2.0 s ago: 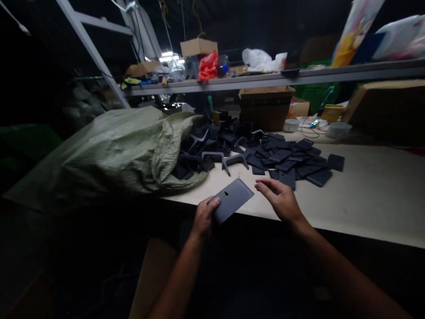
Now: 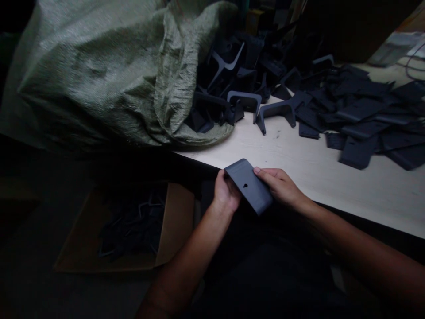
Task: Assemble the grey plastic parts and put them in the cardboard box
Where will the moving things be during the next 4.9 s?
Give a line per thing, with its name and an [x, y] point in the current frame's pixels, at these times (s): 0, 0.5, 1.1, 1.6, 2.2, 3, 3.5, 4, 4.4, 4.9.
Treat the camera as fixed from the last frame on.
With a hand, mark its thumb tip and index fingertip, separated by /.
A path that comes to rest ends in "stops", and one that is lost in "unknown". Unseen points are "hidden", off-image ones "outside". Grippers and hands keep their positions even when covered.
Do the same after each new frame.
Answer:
grey plastic bracket with fitted cover: [248, 186] [251, 178] [154, 193] hidden hidden hidden hidden hidden hidden hidden
grey U-shaped plastic bracket: [276, 111] [276, 111] [276, 111] [276, 111] [276, 111] [247, 125] [237, 165] [248, 170] [249, 182] [239, 190]
grey plastic cover plate with keyhole: [357, 152] [357, 152] [357, 152] [357, 152] [357, 152] [357, 152] [357, 152] [352, 149] [335, 147] [292, 162]
right hand: [252, 168]/[253, 185] [267, 166]/[259, 179] [268, 152]/[258, 158] [268, 152]/[260, 157] [267, 138]/[265, 140] [259, 142]/[254, 141] [265, 180]/[257, 179] [339, 153]/[354, 144] [333, 154]/[332, 141] [305, 182]/[299, 163]

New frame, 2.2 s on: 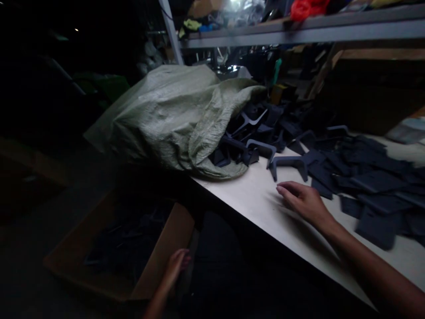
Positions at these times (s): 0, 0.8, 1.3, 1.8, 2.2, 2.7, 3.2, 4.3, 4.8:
grey U-shaped plastic bracket: [288, 163] [263, 169] [248, 206] [258, 215] [258, 227] [246, 233] [254, 228] [254, 222] [261, 241]
grey plastic cover plate with keyhole: [377, 228] [377, 228] [377, 228] [378, 222] [355, 215] [305, 218] [288, 213] [263, 222] [266, 241]
right hand: [278, 188]/[277, 188] [271, 188]/[266, 186] [270, 230]/[262, 226] [358, 223]/[376, 217] [349, 222]/[348, 207] [316, 245]/[310, 221] [294, 238]/[291, 216] [263, 246]/[267, 218] [265, 229]/[259, 225]

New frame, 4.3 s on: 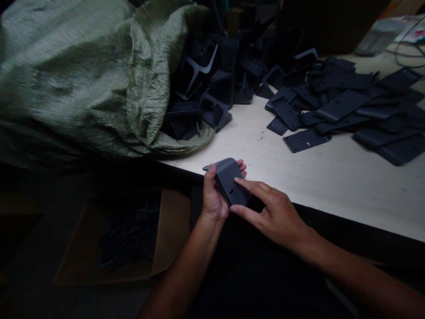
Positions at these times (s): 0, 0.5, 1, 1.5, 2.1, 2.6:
grey U-shaped plastic bracket: [224, 186] [234, 202] [245, 212] [248, 209] [219, 180] [221, 208]
grey plastic cover plate with keyhole: [232, 183] [238, 200] [249, 211] [251, 208] [223, 178] [229, 216]
left hand: [211, 163]/[236, 162] [216, 165]/[229, 165] [236, 179]/[237, 190] [228, 178]/[222, 192] [207, 180]/[210, 181] [216, 180]/[228, 182]
right hand: [236, 205]/[236, 178] [233, 190]/[229, 187] [236, 207]/[239, 205] [254, 182]/[261, 200] [262, 155]/[259, 168] [232, 236]/[240, 225]

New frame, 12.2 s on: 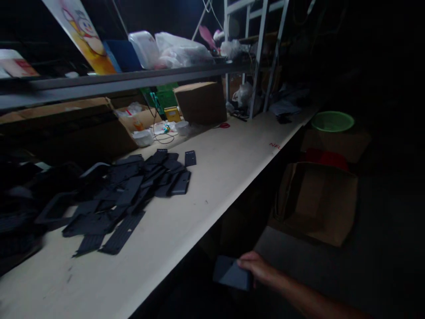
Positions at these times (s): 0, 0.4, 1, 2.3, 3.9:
grey U-shaped plastic bracket: [232, 275] outside outside outside hidden
grey plastic cover plate with keyhole: [232, 272] outside outside outside hidden
right hand: [232, 261]/[240, 272] [134, 316]/outside outside/[61, 318] outside unknown

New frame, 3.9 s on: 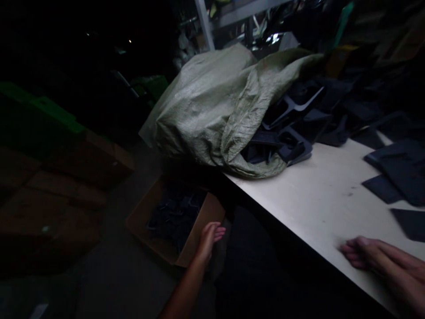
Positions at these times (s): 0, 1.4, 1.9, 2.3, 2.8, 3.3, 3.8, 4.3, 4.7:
grey U-shaped plastic bracket: [294, 146] [308, 139] [295, 154] [298, 166] [300, 167] [301, 168] [297, 169] [300, 160] [305, 172]
grey U-shaped plastic bracket: hidden hidden hidden hidden [326, 94] [338, 86] [337, 114] [343, 123] [343, 123]
left hand: [218, 222]/[220, 224] [337, 121]/[321, 131] [302, 157]/[295, 156] [296, 172]/[294, 169] [297, 169]/[291, 169] [298, 171]/[293, 171] [298, 168]/[291, 169] [298, 160]/[291, 161] [302, 173]/[300, 170]

